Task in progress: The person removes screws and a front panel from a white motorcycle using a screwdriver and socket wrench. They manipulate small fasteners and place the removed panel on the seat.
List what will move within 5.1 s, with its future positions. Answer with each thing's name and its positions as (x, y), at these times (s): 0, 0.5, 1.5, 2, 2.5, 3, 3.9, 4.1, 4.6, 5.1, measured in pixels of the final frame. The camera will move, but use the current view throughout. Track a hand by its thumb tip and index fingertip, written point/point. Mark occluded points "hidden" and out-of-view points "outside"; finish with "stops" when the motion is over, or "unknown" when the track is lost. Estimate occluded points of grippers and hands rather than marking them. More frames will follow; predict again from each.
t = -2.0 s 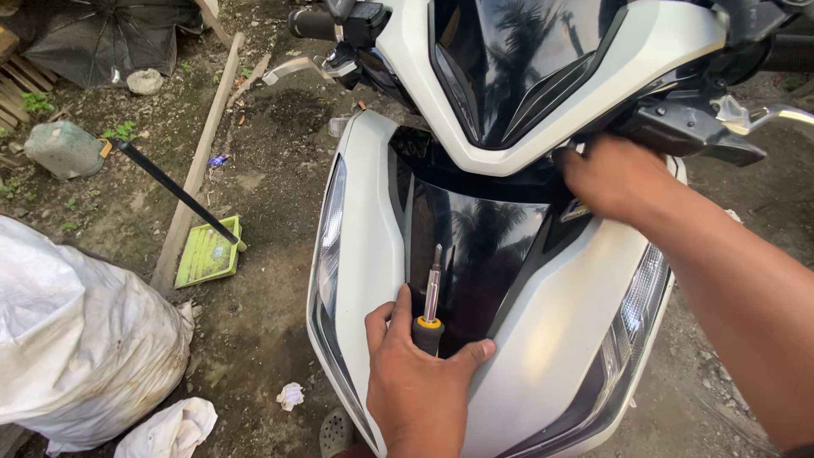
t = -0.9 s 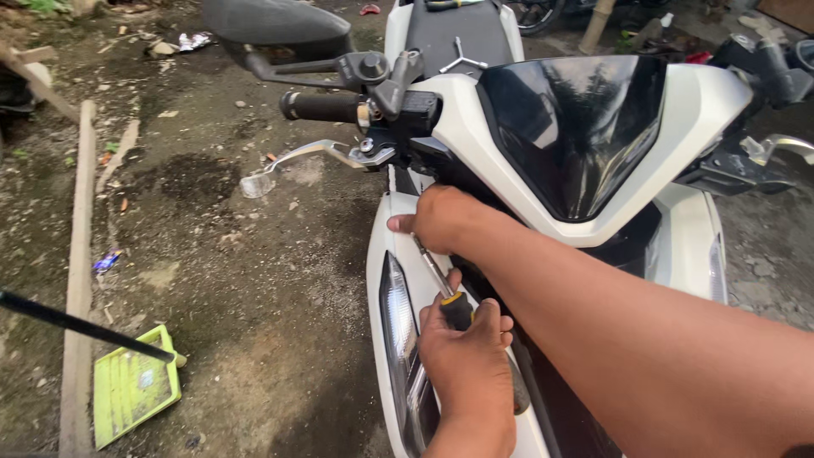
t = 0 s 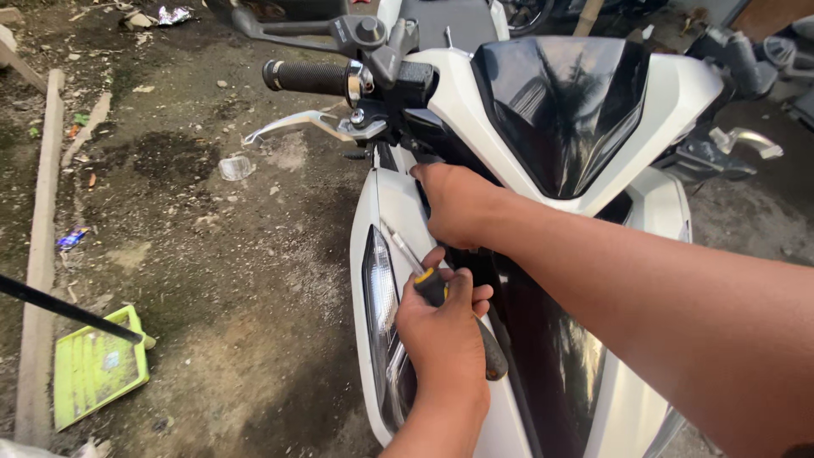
black and yellow screwdriver: (435, 290) (452, 271) (519, 266) (555, 286) (658, 265) (613, 250) (611, 235) (630, 230) (611, 270) (813, 306)
black V-shaped front panel: (544, 324) (544, 324) (544, 324) (544, 324) (544, 324) (528, 333) (523, 319) (527, 314) (526, 333) (624, 346)
left hand: (466, 268)/(446, 247) (489, 272)/(480, 256) (554, 270)/(530, 254) (519, 238)/(538, 272) (446, 190)/(432, 189) (441, 200)/(424, 183) (454, 198)/(435, 178) (449, 202)/(438, 178) (467, 202)/(457, 174) (603, 457)/(520, 336)
right hand: (456, 230)/(418, 178) (528, 268)/(525, 228) (574, 258)/(590, 245) (569, 345)/(551, 307) (648, 309)/(641, 266) (613, 284)/(611, 281) (607, 266)/(611, 264) (609, 261)/(639, 270) (607, 301)/(599, 295) (773, 301)/(777, 272)

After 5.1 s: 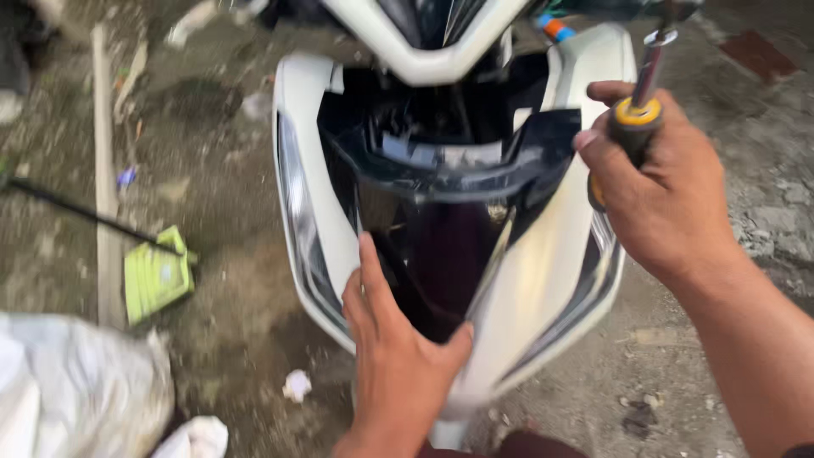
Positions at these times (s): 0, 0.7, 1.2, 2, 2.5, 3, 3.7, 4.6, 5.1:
black and yellow screwdriver: (631, 130) (538, 310) (502, 414) (507, 385) (484, 252) (453, 245) (488, 245) (488, 246) (477, 232)
black V-shaped front panel: (439, 223) (297, 440) outside outside hidden hidden hidden outside outside
small blue clip: hidden (422, 222) (422, 222) (422, 222) (422, 222) (422, 222) (422, 222) (414, 247) (406, 229)
left hand: (467, 335)/(356, 239) outside/(270, 298) outside/(225, 272) outside/(241, 315) outside/(244, 303) (115, 359)/(243, 227) (123, 369)/(245, 232) (192, 359)/(275, 239) (233, 358)/(289, 243)
right hand: (588, 135)/(596, 102) (494, 341)/(477, 322) outside/(412, 445) (441, 417)/(433, 399) (441, 258)/(440, 247) (422, 240)/(429, 232) (438, 248)/(431, 212) (418, 244)/(426, 231) (406, 244)/(415, 223)

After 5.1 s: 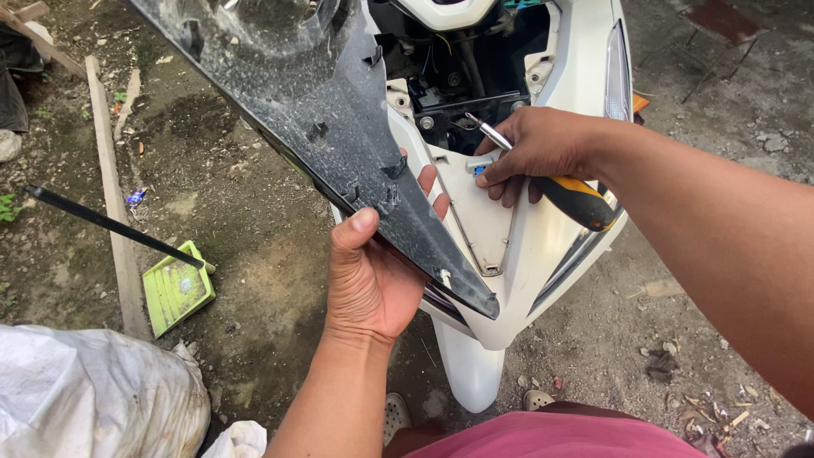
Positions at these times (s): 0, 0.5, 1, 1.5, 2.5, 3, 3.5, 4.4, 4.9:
black and yellow screwdriver: (541, 176) (545, 182) (525, 197) (479, 162) (754, 222) outside outside outside outside
black V-shaped front panel: (324, 114) (317, 124) (311, 108) (355, 80) (712, 93) outside outside outside outside
small blue clip: (480, 169) (489, 173) (462, 161) (398, 142) (672, 165) outside (789, 33) outside outside
left hand: (381, 209)/(399, 155) (374, 213)/(393, 170) (344, 197)/(383, 152) (336, 172)/(403, 144) (649, 118)/(696, 161) (794, 159)/outside (754, 16)/(810, 37) outside (466, 12)/(456, 11)
right hand: (478, 182)/(481, 171) (489, 191)/(496, 160) (469, 173)/(471, 164) (402, 160)/(407, 127) (663, 178)/(673, 140) outside outside outside outside

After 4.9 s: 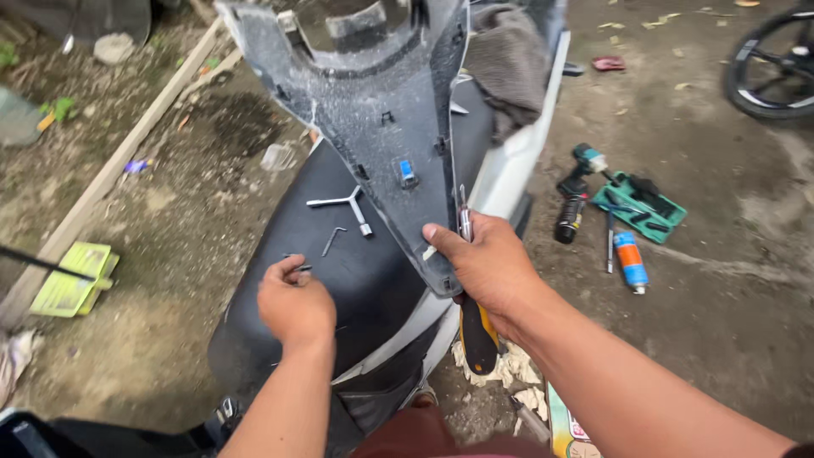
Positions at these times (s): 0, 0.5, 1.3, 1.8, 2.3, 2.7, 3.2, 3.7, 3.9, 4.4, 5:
black and yellow screwdriver: (472, 290) (410, 275) (398, 280) (397, 271) (447, 243) (453, 233) (431, 238) (451, 277) (477, 333) outside outside
black V-shaped front panel: (382, 114) (296, 144) (281, 174) (279, 167) (389, 95) (405, 89) (379, 102) (413, 147) (450, 186) (554, 290) outside
small blue clip: (406, 169) (328, 190) (316, 214) (316, 205) (405, 151) (416, 140) (391, 142) (411, 166) (450, 207) (544, 330) outside
small dark screws: (301, 267) (312, 268) (269, 269) (239, 270) (348, 226) hidden hidden hidden hidden hidden hidden
left hand: (303, 273)/(298, 258) (318, 288)/(314, 271) (300, 270)/(293, 263) (244, 284)/(243, 272) (374, 216)/(378, 225) (392, 213)/(406, 214) (369, 219)/(390, 213) (305, 378)/(310, 360) (320, 376)/(324, 359) (392, 426)/(392, 393) outside
right hand: (423, 229)/(420, 239) (358, 231)/(357, 242) (347, 251)/(350, 261) (349, 242)/(355, 253) (417, 197)/(419, 205) (428, 189)/(426, 191) (400, 195)/(400, 201) (418, 222)/(421, 226) (453, 266)/(453, 265) (527, 386)/(526, 390) outside

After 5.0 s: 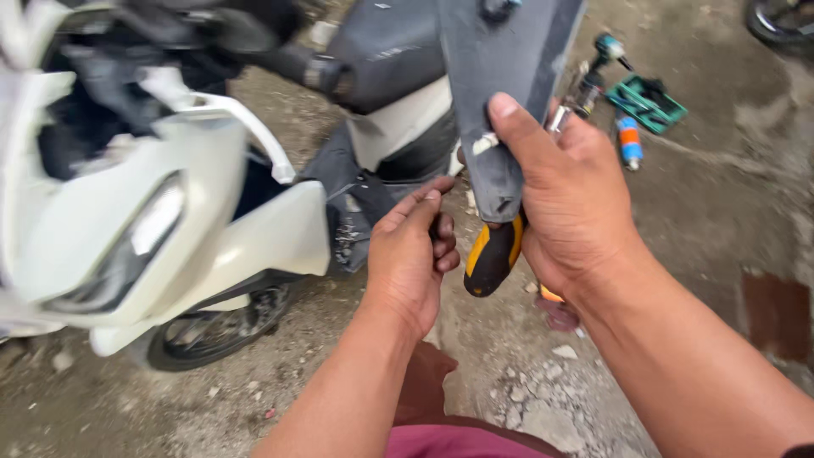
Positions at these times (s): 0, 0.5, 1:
black and yellow screwdriver: (519, 204) (71, 333) outside
black V-shaped front panel: (509, 57) outside outside
small blue clip: (356, 122) outside outside
left hand: (436, 198)/(452, 187) (22, 288)/(66, 267) outside
right hand: (503, 102)/(487, 104) outside outside

